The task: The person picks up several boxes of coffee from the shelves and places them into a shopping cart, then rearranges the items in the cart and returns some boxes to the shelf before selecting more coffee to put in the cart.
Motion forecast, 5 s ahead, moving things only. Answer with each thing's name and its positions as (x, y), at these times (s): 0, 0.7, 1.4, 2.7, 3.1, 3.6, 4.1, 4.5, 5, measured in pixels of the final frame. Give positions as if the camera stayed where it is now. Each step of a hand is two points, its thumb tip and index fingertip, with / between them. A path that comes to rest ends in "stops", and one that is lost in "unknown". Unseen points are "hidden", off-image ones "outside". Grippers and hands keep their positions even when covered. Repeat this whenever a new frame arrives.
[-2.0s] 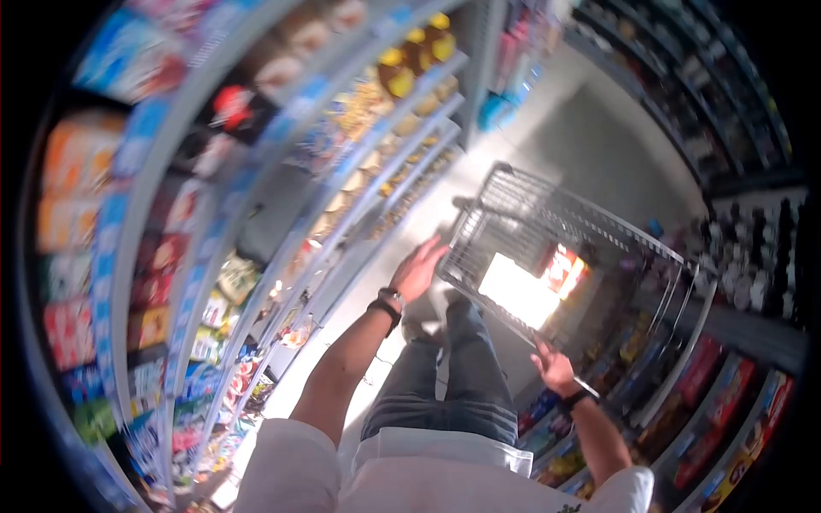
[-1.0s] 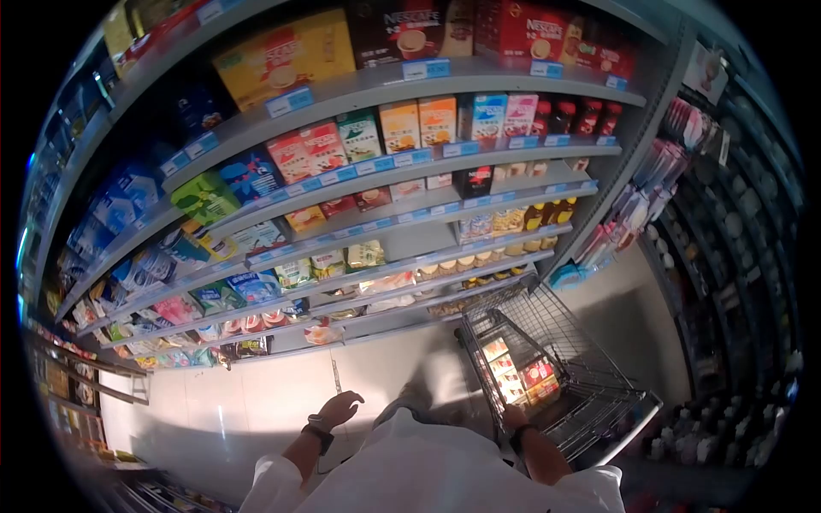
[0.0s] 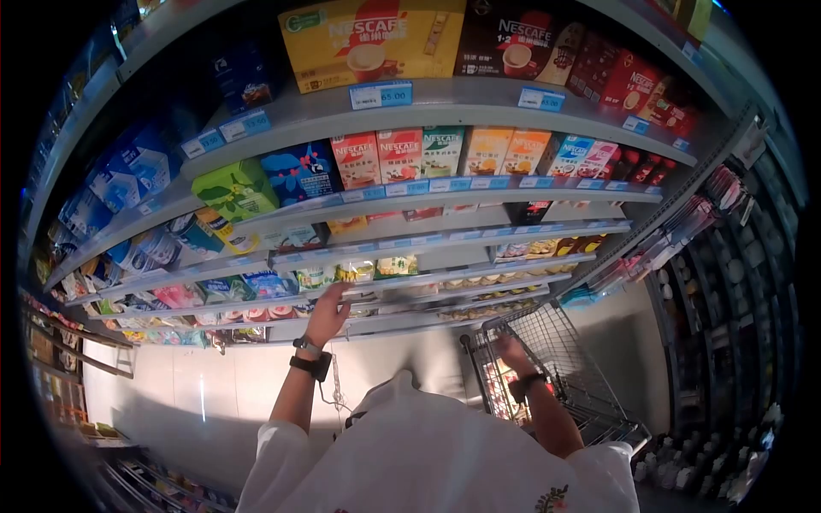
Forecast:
pair of yellow and red Nescafe boxes: (364, 221) (358, 232) (375, 232) (387, 248) (424, 271) (539, 318) (558, 335) (538, 341) (537, 361)
left hand: (349, 299)/(351, 282) (345, 218)/(333, 207) (364, 225)/(361, 215) (362, 255)/(373, 241) (407, 280)/(405, 238) (543, 314)/(547, 306) (564, 318)/(560, 315) (543, 323)/(538, 326) (497, 342)/(489, 333)
right hand: (494, 340)/(494, 337) (385, 222)/(393, 210) (400, 218)/(398, 214) (395, 252)/(409, 216) (433, 287)/(461, 237) (548, 324)/(565, 313) (576, 340)/(578, 329) (555, 344)/(545, 336) (542, 356)/(541, 364)

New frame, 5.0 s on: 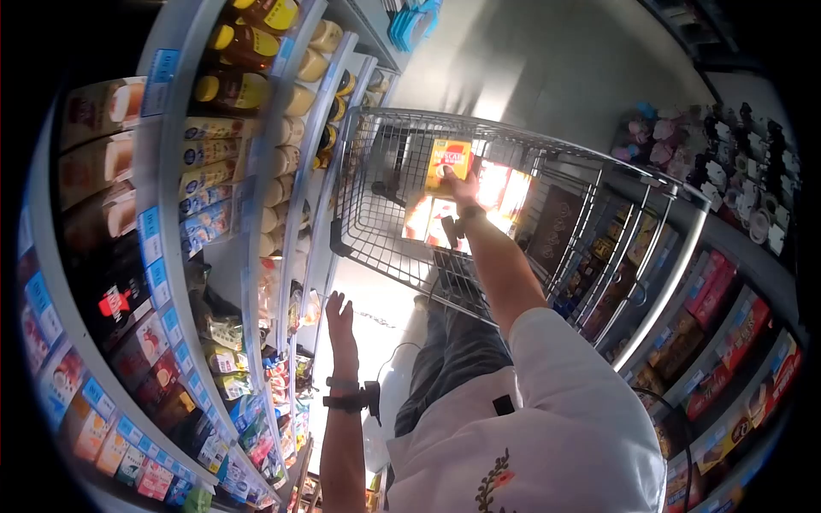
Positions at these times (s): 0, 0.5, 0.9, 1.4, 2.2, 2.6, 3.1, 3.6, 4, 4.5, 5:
metal wire shopping cart: (511, 221) (511, 221) (511, 221) (506, 226) (501, 225) (493, 221) (497, 221) (481, 236) (483, 277) stops
pair of yellow and red Nescafe boxes: (449, 167) (454, 166) (452, 170) (456, 158) (459, 164) (455, 179) (464, 179) (458, 194) (461, 187) stops
left hand: (346, 304)/(335, 288) (380, 318)/(372, 303) (401, 274)/(373, 255) (406, 279)/(375, 257) (404, 278)/(376, 259) (403, 278)/(378, 260) (405, 278)/(381, 259) (408, 279)/(380, 258) (295, 329)/(269, 313) (169, 394)/(165, 386) (174, 370)/(169, 359)
right hand: (445, 163)/(458, 162) (433, 182)/(463, 150) (429, 190)/(460, 156) (434, 176)/(459, 144) (435, 176)/(444, 142) (439, 163)/(443, 143) (435, 188)/(438, 169) (434, 184)/(434, 163) (433, 241)/(428, 227) (161, 395)/(130, 368) (142, 354)/(129, 341)

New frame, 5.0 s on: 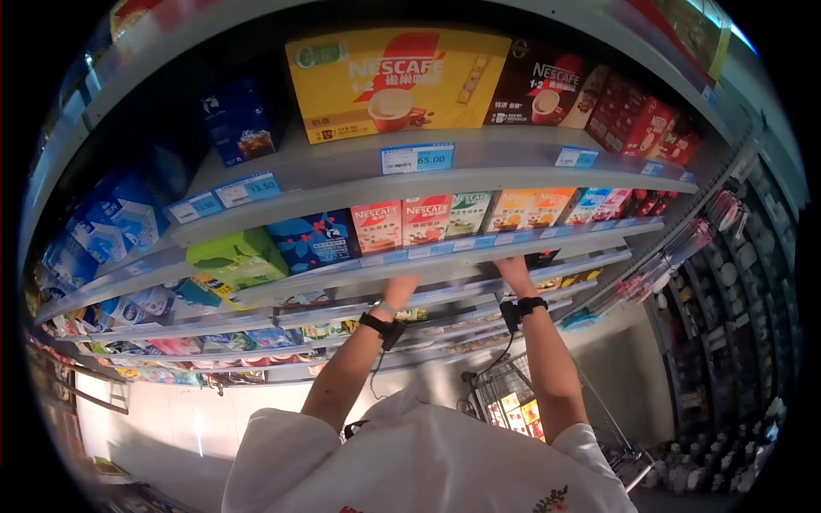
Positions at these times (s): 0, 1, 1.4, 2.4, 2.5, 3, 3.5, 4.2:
metal wire shopping cart: (564, 417) (564, 417) (564, 417) (550, 440) (550, 440) (549, 440) (544, 441) (540, 442)
pair of white and brown Nescafe boxes: hidden (472, 304) (539, 339) (519, 380) (517, 379) (518, 380) (517, 381) (529, 377)
left hand: (417, 262)/(413, 253) (447, 319)/(459, 292) (536, 339)/(541, 312) (531, 374)/(524, 366) (529, 374)/(521, 366) (527, 375)/(523, 372) (529, 384)/(524, 369) (542, 391)/(547, 381)
right hand: (489, 247)/(492, 236) (482, 308)/(493, 286) (542, 350)/(566, 339) (620, 490)/(614, 494) (621, 489)/(614, 493) (625, 480)/(619, 483) (623, 482)/(617, 485) (620, 484)/(614, 486)

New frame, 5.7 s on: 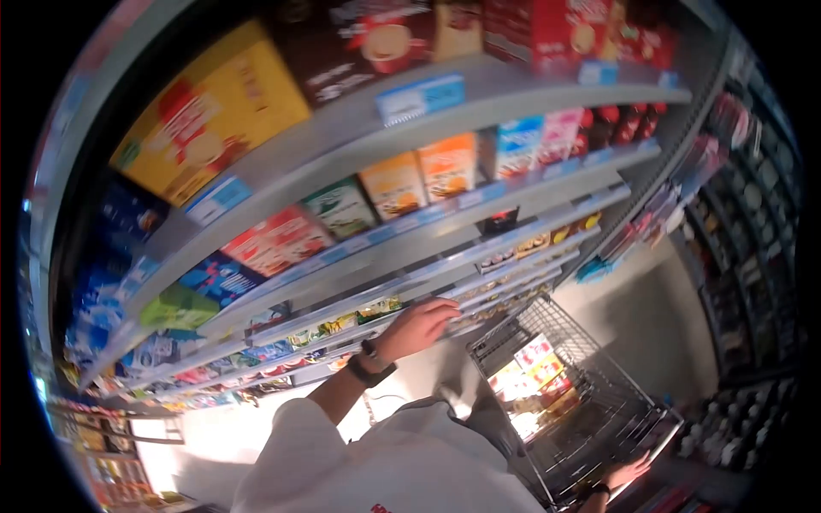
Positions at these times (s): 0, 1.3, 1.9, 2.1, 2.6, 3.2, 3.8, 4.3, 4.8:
row of five colorful Nescafe boxes: (341, 209) (341, 209) (341, 209) (341, 209) (350, 206) (354, 205) (365, 222) (364, 260) (554, 327)
left hand: (445, 321)/(457, 313) (345, 336)/(353, 327) (254, 309)/(228, 280) (244, 301)/(217, 270) (259, 269)/(239, 245) (296, 255)/(246, 241) (304, 266)/(250, 261) (295, 293)/(238, 287) (461, 309)/(404, 263)
right hand: (632, 458)/(650, 446) (590, 467)/(597, 464) (471, 251)/(502, 204) (435, 193)/(480, 141) (426, 171)/(448, 138) (424, 177)/(455, 136) (435, 206)/(467, 150) (471, 224)/(525, 165) (619, 371)/(686, 350)

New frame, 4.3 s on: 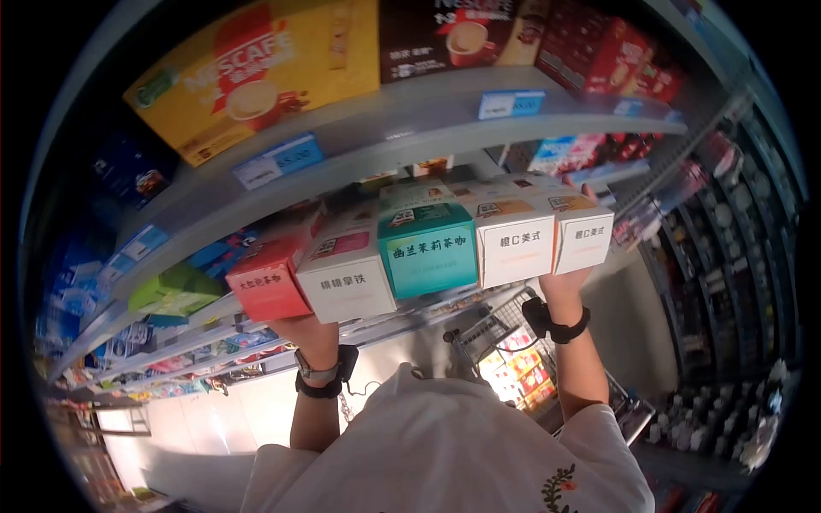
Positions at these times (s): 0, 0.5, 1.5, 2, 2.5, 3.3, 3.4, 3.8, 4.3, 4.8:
row of five colorful Nescafe boxes: (426, 244) (582, 311) (572, 391) (508, 396) (499, 398) (506, 398) (509, 396) stops
left hand: (335, 275)/(265, 266) (502, 295)/(464, 249) (556, 371)/(552, 353) (502, 374)/(493, 361) (487, 370)/(484, 358) (490, 374)/(486, 368) (493, 374)/(485, 371) (486, 402)/(495, 393) (496, 389)/(496, 389) (430, 350)/(441, 340)
right hand: (531, 219)/(580, 177) (629, 348)/(677, 333) (585, 415)/(595, 420) (528, 410)/(529, 416) (522, 416)/(522, 419) (527, 403)/(528, 401) (530, 404)/(531, 401) (518, 403)/(523, 402) (494, 429)/(498, 410) (501, 424)/(499, 411)

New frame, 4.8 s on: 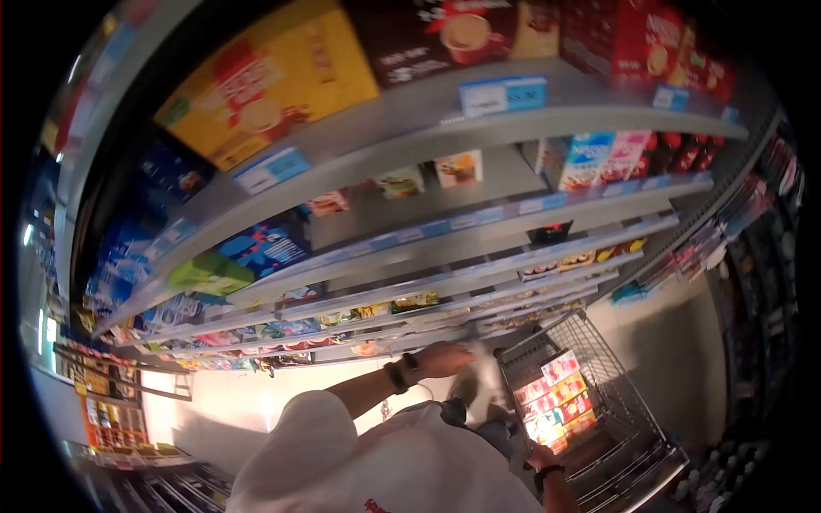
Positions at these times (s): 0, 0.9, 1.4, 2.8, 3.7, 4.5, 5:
left hand: (458, 365)/(471, 357) (325, 465)/(324, 457) (318, 487)/(321, 481) (338, 450)/(347, 442) (345, 438)/(356, 427) (350, 444)/(335, 453) (354, 438)/(366, 432)
right hand: (524, 454)/(527, 440) outside/(463, 497) outside (482, 467)/(477, 473) (475, 469)/(479, 452) (374, 469)/(374, 454) (436, 411)/(441, 403)

